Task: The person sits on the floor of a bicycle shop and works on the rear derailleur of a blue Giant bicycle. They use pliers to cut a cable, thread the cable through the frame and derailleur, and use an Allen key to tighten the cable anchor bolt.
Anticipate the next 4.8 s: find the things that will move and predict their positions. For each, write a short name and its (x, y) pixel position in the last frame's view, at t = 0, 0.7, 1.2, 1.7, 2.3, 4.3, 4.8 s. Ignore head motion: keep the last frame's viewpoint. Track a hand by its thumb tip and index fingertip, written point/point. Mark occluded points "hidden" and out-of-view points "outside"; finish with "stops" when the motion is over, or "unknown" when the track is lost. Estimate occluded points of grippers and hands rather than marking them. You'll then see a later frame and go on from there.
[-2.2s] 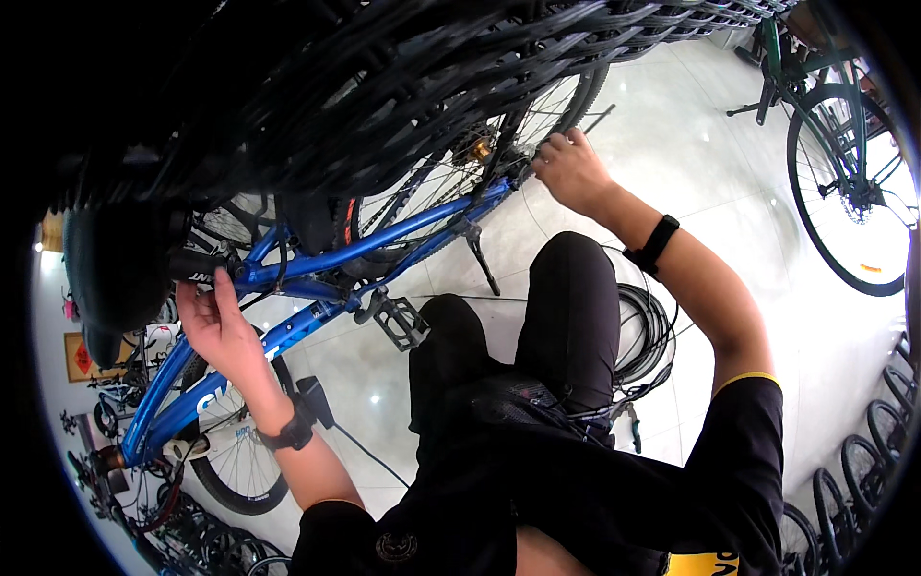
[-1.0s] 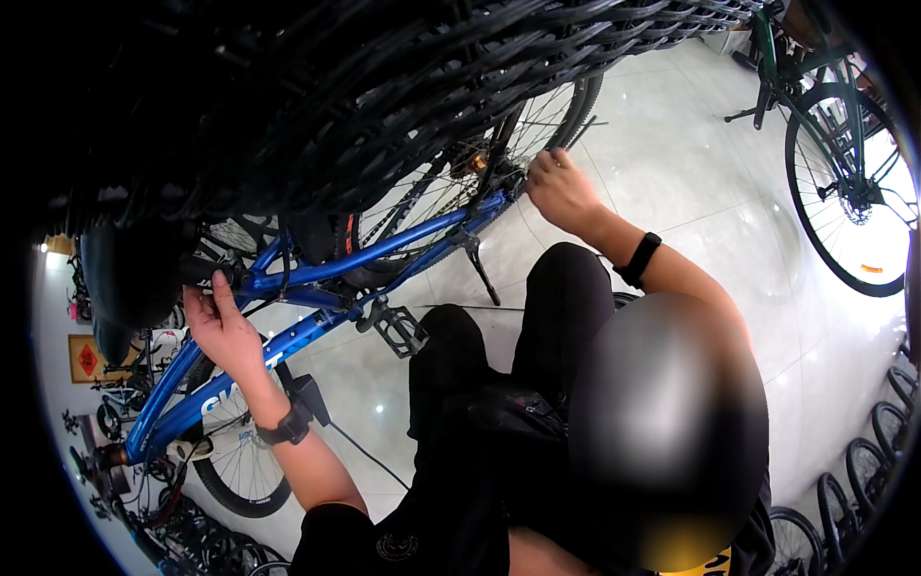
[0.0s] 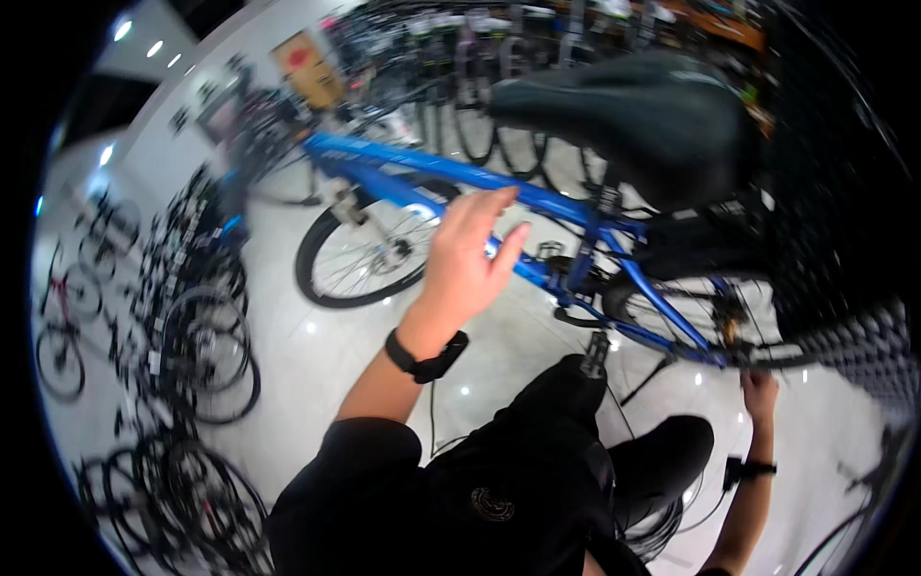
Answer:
Allen key: (778, 406) (758, 436) (737, 468) (738, 469) hidden hidden hidden
black bicycle pedal with crank: (594, 357) (594, 357) (594, 357) (594, 357) (597, 347) (506, 334) (506, 334)
left hand: (521, 226)/(513, 194) (216, 206)/(224, 204) (217, 190)/(225, 199) (216, 195)/(222, 200) (206, 226)/(217, 225) unknown
right hand: (745, 375)/(747, 383) (714, 424)/(714, 432) (702, 438)/(701, 448) (705, 431)/(710, 438) (579, 366)/(623, 355) (512, 364)/(524, 363) (522, 361)/(535, 362)

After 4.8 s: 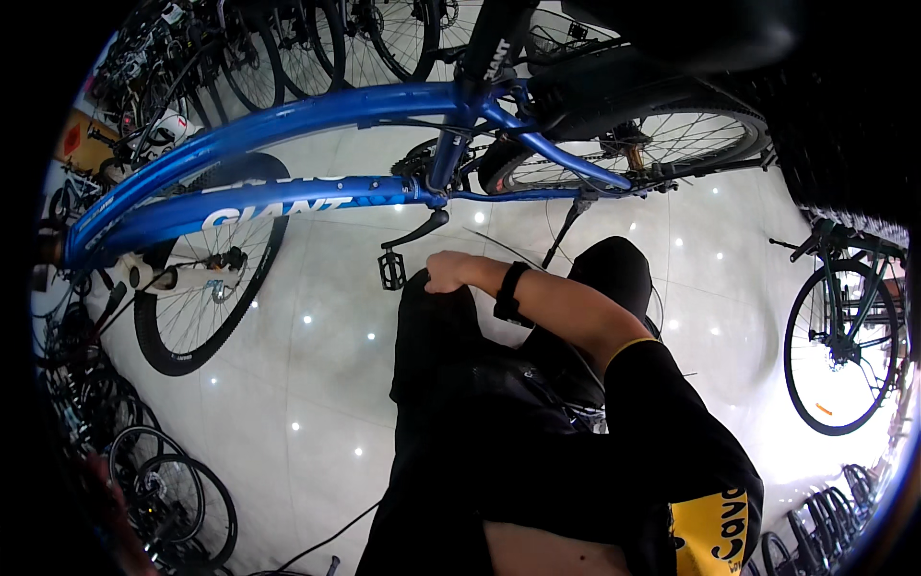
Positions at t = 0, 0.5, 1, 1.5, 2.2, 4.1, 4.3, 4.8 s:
Allen key: hidden hidden (722, 198) (721, 192) (720, 192) (629, 500) outside (732, 479)
thin steel inner cable: hidden hidden (643, 189) (639, 187) (642, 187) hidden outside (787, 443)
right hand: (429, 289)/(441, 280) (630, 289)/(626, 298) (670, 201)/(672, 201) (673, 205)/(671, 205) (667, 198)/(673, 204) (658, 468)/(645, 474) outside (730, 479)/(721, 487)

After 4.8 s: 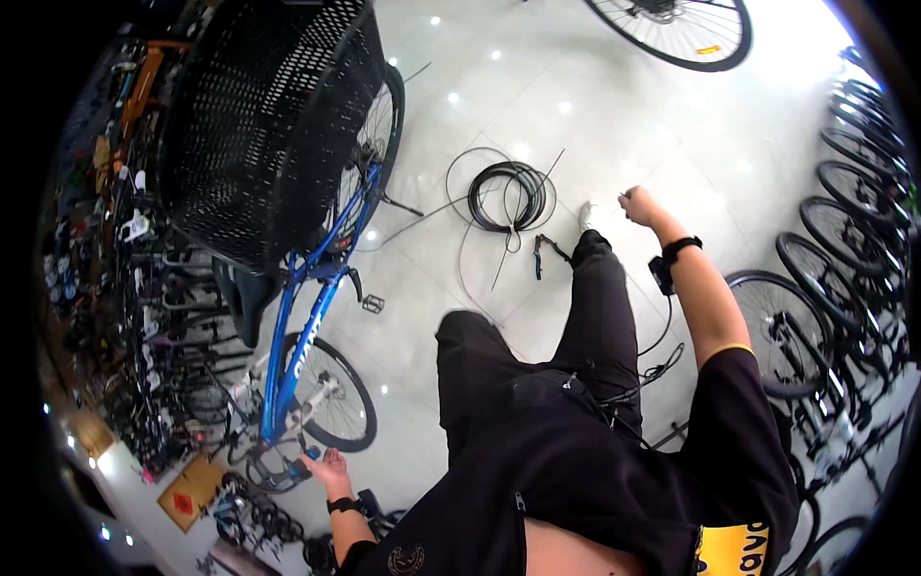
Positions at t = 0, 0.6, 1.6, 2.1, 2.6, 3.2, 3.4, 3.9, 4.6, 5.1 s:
Allen key: (625, 199) (546, 195) hidden hidden hidden hidden hidden hidden hidden hidden
blue-handled cable cutters: (547, 251) (547, 251) (443, 150) (435, 151) (449, 156) (414, 145) (411, 141) (406, 144) (409, 145) (423, 146)
thin steel inner cable: (568, 170) (432, 123) stops
left hand: (300, 445)/(326, 442) (452, 309)/(448, 305) (421, 281)/(421, 279) (425, 285)/(424, 283) (423, 278)/(422, 275) (447, 275)/(424, 256) stops
right hand: (618, 202)/(626, 210) (545, 218)/(549, 209) (452, 165)/(443, 155) (434, 171)/(442, 166) (449, 149)/(443, 153) (419, 143)/(413, 136) (414, 142)/(401, 131) (410, 144)/(405, 135) (415, 145)/(419, 138) (425, 148)/(427, 145)

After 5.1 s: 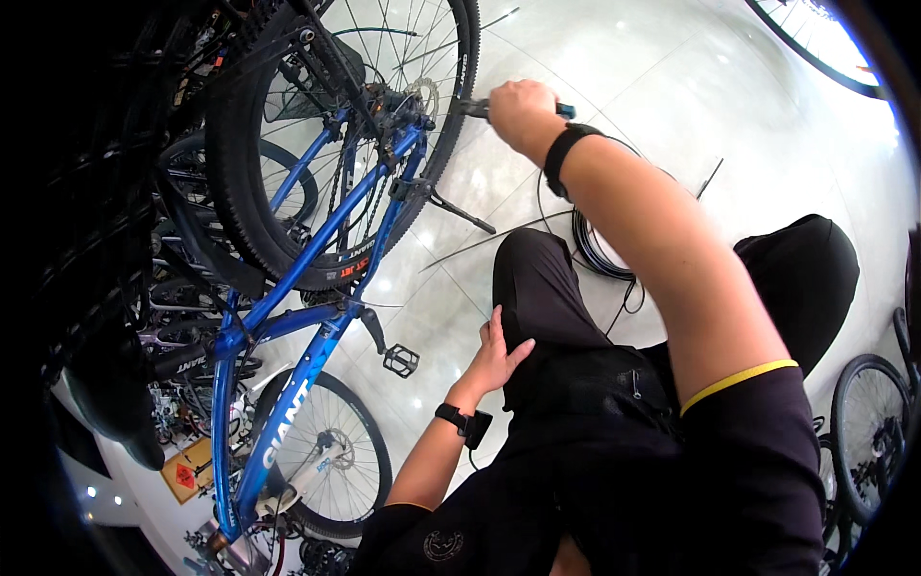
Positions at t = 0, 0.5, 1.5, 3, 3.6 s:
blue-handled cable cutters: (507, 109) (761, 133) (886, 246) outside outside
left hand: (531, 343)/(494, 306) (558, 329)/(515, 291) (603, 504)/(575, 502) outside (174, 52)/(180, 62)
right hand: (511, 115)/(512, 112) (785, 161)/(792, 158) (893, 255)/(889, 262) outside outside

